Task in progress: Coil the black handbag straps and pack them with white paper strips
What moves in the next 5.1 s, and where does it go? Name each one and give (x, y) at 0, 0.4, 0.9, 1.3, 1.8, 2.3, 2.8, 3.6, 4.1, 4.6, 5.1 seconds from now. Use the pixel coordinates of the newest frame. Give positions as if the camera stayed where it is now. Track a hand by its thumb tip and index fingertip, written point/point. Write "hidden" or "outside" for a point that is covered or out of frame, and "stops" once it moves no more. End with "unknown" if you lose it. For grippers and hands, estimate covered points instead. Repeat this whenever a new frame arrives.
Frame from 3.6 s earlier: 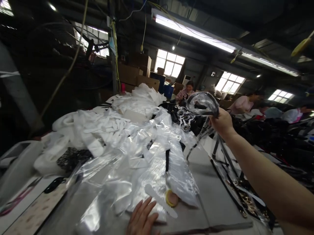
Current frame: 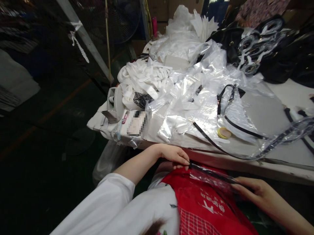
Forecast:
black strap in clear plastic sleeve: (211, 174) (218, 170) (214, 145) (233, 161) (224, 159) (240, 158) (229, 159) (207, 151) (220, 156) (209, 145) (216, 148)
left hand: (192, 164)/(186, 172) (196, 170)/(188, 179) (205, 114)/(212, 112) (235, 165)/(225, 173) (223, 140)/(223, 156) (235, 162)/(226, 168) (232, 156)/(224, 155) (202, 122)/(208, 119) (212, 136)/(211, 161) (199, 111)/(210, 117) (220, 157)/(206, 154)
right hand: (233, 187)/(227, 183) (251, 182)/(244, 170) (216, 171)/(210, 162) (240, 158)/(233, 157) (216, 169)/(208, 171) (249, 155)/(246, 153) (239, 187)/(226, 194) (217, 196)/(208, 198) (235, 165)/(225, 163) (212, 168)/(201, 166) (230, 158)/(223, 163)

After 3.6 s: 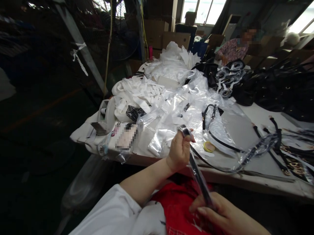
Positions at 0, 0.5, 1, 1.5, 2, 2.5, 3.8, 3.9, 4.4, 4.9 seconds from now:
black strap in clear plastic sleeve: (194, 164) (206, 170) (196, 159) (202, 163) (185, 168) (190, 162) (191, 199) (191, 201) (192, 201) (195, 202)
white serrated paper strip: hidden hidden hidden hidden hidden hidden hidden (208, 146) (220, 138) (190, 169)
left hand: (188, 137)/(194, 134) (197, 150)/(197, 175) (186, 128)/(195, 133) (206, 171)/(194, 168) (186, 150)/(187, 169) (184, 145)/(195, 158) (194, 184)/(196, 189) (195, 184)/(196, 188) (197, 184)/(196, 188) (198, 186)/(201, 189)
right hand: (204, 212)/(197, 216) (219, 178)/(211, 178) (199, 182)/(189, 181) (214, 172)/(209, 177) (198, 169)/(190, 176) (196, 165)/(190, 157) (211, 153)/(209, 153) (207, 153)/(204, 150) (224, 149)/(222, 147) (209, 183)/(205, 179)

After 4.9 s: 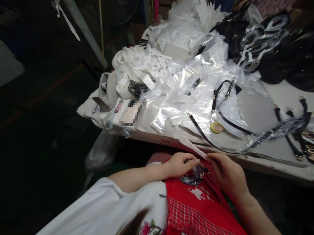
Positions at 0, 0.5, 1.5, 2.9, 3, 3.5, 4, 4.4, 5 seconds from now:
black strap in clear plastic sleeve: (193, 174) (191, 176) (189, 174) (190, 176) (190, 176) (187, 173) (190, 172) stops
white serrated paper strip: (192, 147) (186, 153) (185, 154) (201, 173) (197, 166) (187, 155) (206, 151) (196, 174) (202, 182)
white serrated paper strip: hidden hidden hidden (201, 155) (227, 120) (211, 119) stops
left hand: (198, 162)/(200, 165) (194, 164)/(201, 166) (189, 160)/(198, 169) (193, 159)/(190, 168) (194, 159)/(190, 169) (189, 153)/(186, 165) (193, 157)/(192, 165) (191, 154)/(194, 163) (191, 156)/(191, 165)
right hand: (210, 160)/(206, 157) (201, 170)/(195, 164) (199, 169)/(194, 165) (217, 145)/(217, 146) (224, 129)/(224, 130) (202, 178)/(188, 163) (223, 163)/(222, 158) (215, 185)/(212, 186) (223, 194)/(220, 196)

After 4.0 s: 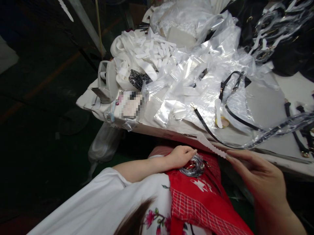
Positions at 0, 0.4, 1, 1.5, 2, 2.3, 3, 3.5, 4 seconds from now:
white serrated paper strip: (212, 147) (200, 169) (206, 177) (202, 175) (205, 169) (199, 169) (198, 168) (193, 170) (202, 186)
right hand: (230, 159)/(229, 154) (220, 180)/(217, 181) (229, 190)/(225, 192) (224, 180)/(220, 180) (222, 173)/(216, 173) (214, 166)/(210, 166) (203, 185)/(202, 191) (204, 172)/(199, 171) (195, 171)/(188, 168)

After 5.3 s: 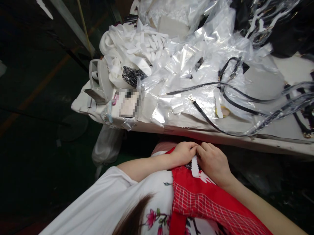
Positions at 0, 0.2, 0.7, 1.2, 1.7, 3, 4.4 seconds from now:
black strap in clear plastic sleeve: hidden hidden (196, 160) (203, 162) (201, 162) (203, 156) (239, 98)
white serrated paper strip: (195, 166) (196, 165) (204, 154) (208, 151) (211, 151) (213, 145) (255, 83)
left hand: (197, 148)/(203, 150) (197, 147)/(200, 151) (201, 148)/(205, 152) (210, 155)/(206, 157) (210, 153)/(207, 157) (204, 134)/(203, 139) (189, 121)/(191, 123)
right hand: (200, 152)/(199, 154) (200, 153)/(201, 156) (204, 156)/(203, 158) (204, 145)/(201, 153) (215, 144)/(211, 152) (235, 143)/(229, 144) (251, 93)/(244, 98)

